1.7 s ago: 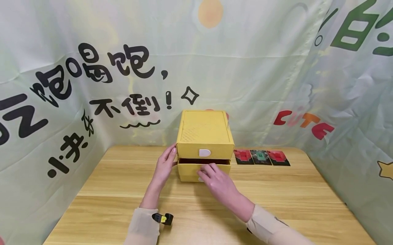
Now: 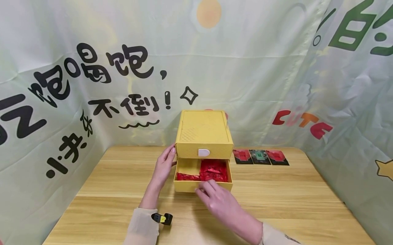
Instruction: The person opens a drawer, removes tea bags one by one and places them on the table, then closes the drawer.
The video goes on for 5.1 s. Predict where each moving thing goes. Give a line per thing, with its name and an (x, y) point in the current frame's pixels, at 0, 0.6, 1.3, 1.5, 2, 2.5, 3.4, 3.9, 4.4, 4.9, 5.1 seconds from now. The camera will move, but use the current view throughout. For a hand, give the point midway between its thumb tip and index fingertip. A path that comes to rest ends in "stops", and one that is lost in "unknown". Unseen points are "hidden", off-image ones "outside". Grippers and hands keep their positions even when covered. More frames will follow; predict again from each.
red foil tea bag: (214, 169) (214, 169) (214, 169) (214, 169) (214, 169) (207, 169) stops
right hand: (203, 192) (204, 191) (213, 174) (214, 172) (213, 170) (211, 169) stops

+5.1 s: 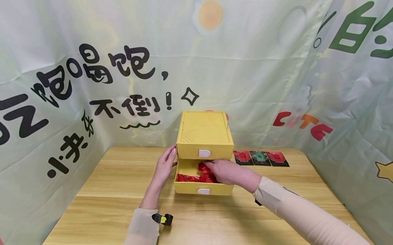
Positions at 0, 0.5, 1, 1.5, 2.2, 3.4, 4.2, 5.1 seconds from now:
red foil tea bag: (207, 169) (206, 169) (205, 170) (205, 171) (212, 164) (247, 160) (248, 164) (245, 171)
right hand: (211, 168) (209, 169) (207, 170) (207, 170) (215, 166) (249, 162) (252, 165) (249, 172)

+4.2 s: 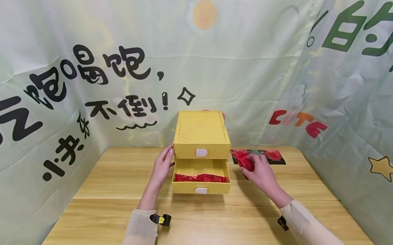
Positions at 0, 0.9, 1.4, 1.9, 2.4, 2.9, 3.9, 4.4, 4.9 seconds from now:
red foil tea bag: (245, 163) (243, 169) (243, 169) (243, 169) (242, 174) stops
right hand: (249, 164) (246, 170) (247, 171) (247, 169) (247, 161) (243, 158) (220, 170) (216, 173) (213, 179)

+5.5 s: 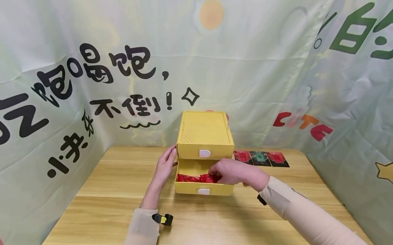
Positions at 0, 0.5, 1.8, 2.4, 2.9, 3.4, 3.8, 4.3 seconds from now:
red foil tea bag: (211, 178) (210, 178) (209, 170) (214, 165) (224, 160) (237, 158) (247, 157) (258, 158)
right hand: (216, 182) (216, 182) (212, 171) (218, 166) (228, 160) (242, 158) (253, 157) (263, 158)

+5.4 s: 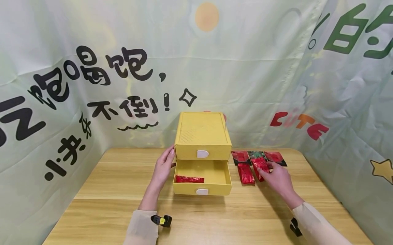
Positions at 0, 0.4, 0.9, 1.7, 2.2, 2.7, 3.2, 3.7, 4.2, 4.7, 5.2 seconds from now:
right hand: (267, 167) (267, 171) (267, 172) (269, 169) (263, 160) (249, 158) (230, 165) (214, 174) (207, 174) (204, 175) (199, 179)

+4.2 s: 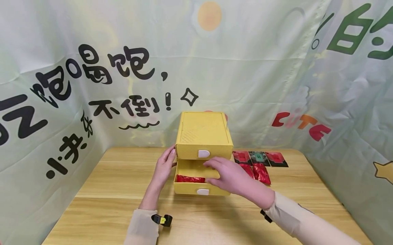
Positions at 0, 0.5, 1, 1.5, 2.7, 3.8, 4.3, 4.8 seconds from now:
red foil tea bag: (191, 179) (191, 179) (191, 179) (189, 179) (190, 178) (191, 175) (195, 170) (202, 163)
right hand: (208, 174) (205, 175) (200, 179) (196, 179) (199, 181) (201, 178) (205, 172) (212, 166)

